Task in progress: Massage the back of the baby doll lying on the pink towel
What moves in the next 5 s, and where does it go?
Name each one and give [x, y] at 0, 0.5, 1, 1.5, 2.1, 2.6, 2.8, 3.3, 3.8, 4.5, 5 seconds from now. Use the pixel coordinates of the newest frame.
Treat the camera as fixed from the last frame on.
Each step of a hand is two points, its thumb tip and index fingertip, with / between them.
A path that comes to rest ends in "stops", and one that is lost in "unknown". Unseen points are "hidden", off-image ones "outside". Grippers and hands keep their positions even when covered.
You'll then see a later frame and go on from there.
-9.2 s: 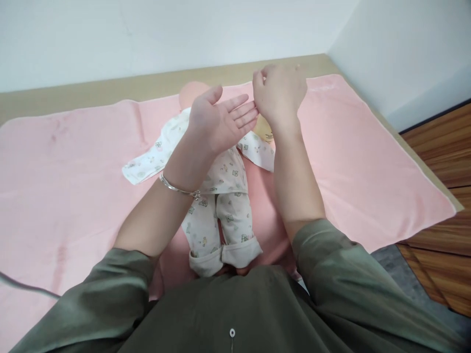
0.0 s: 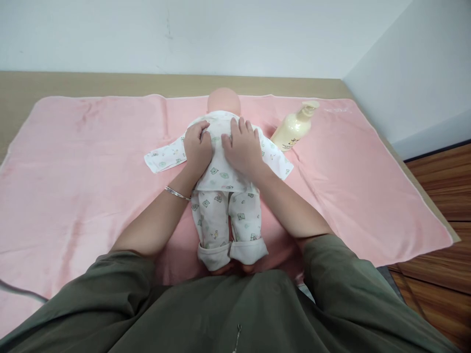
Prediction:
left hand: [203, 134]/[210, 125] [204, 135]/[210, 125] [213, 135]/[215, 123] [214, 130]/[217, 121] [208, 135]/[212, 121] [214, 137]/[213, 122] [214, 134]/[213, 120] [218, 137]/[217, 121] [223, 143]/[219, 127] [220, 143]/[218, 124] [213, 138]/[214, 120]
right hand: [224, 137]/[229, 120] [228, 129]/[228, 116] [223, 135]/[222, 118] [218, 147]/[217, 127] [217, 150]/[214, 130] [224, 139]/[228, 122] [222, 145]/[222, 127] [228, 142]/[233, 127] [229, 134]/[232, 120] [227, 133]/[229, 116] [223, 150]/[220, 129]

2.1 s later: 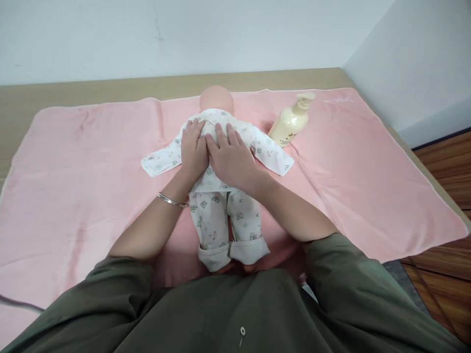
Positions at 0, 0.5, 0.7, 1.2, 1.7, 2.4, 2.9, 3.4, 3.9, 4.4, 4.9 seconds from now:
left hand: [203, 135]/[207, 121] [209, 136]/[208, 121] [210, 133]/[207, 120] [214, 136]/[212, 120] [218, 142]/[214, 126] [216, 142]/[213, 123] [208, 137]/[208, 119] [211, 137]/[212, 120] [219, 140]/[217, 125] [216, 137]/[211, 123] [209, 135]/[203, 119]
right hand: [212, 150]/[209, 129] [219, 138]/[223, 120] [217, 144]/[217, 126] [223, 141]/[227, 125] [224, 132]/[227, 118] [222, 132]/[223, 114] [219, 149]/[214, 128] [219, 143]/[222, 123] [219, 131]/[227, 113] [221, 134]/[224, 118] [217, 146]/[222, 125]

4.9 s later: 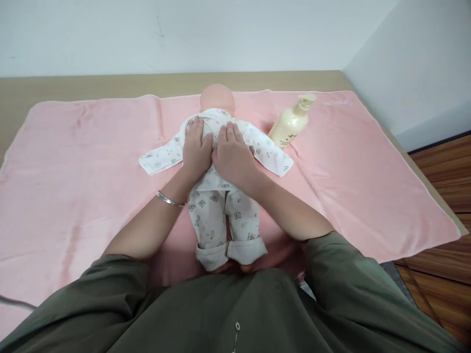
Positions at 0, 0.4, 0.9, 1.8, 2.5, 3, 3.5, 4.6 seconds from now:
left hand: [210, 135]/[204, 118] [210, 135]/[206, 118] [215, 141]/[212, 123] [215, 143]/[212, 125] [218, 142]/[215, 122] [221, 143]/[214, 125] [211, 133]/[204, 118] [216, 137]/[210, 124]
right hand: [217, 146]/[223, 124] [217, 136]/[222, 114] [218, 134]/[222, 112] [221, 135]/[224, 116] [222, 134]/[225, 115] [223, 132]/[224, 113] [220, 144]/[224, 124] [223, 135]/[225, 113]

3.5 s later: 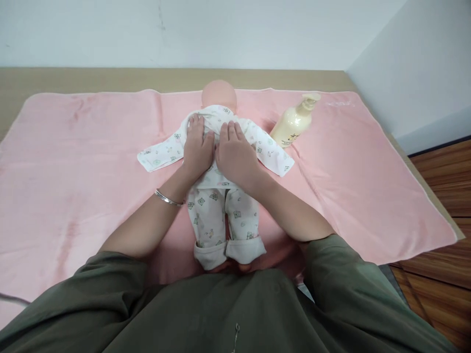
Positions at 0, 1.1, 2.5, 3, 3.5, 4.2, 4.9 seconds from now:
left hand: [211, 131]/[204, 115] [217, 135]/[210, 122] [217, 139]/[209, 125] [219, 135]/[206, 118] [214, 130]/[208, 114] [212, 130]/[208, 115] [210, 131]/[206, 117]
right hand: [220, 142]/[225, 122] [223, 133]/[227, 110] [223, 132]/[228, 111] [226, 133]/[224, 118] [222, 139]/[222, 118] [224, 123]/[223, 106] [219, 134]/[215, 116]

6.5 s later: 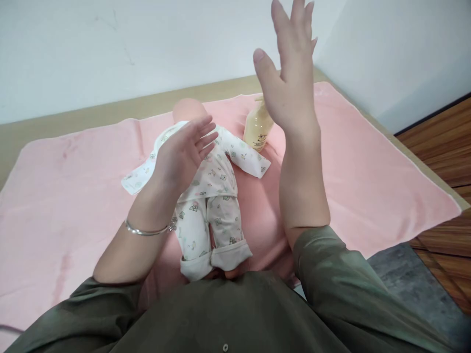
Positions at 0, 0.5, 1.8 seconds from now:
left hand: [193, 123]/[216, 115] [230, 86]/[255, 89] [51, 91]/[103, 64]
right hand: [262, 49]/outside [237, 83]/[236, 94] [247, 90]/[247, 99]

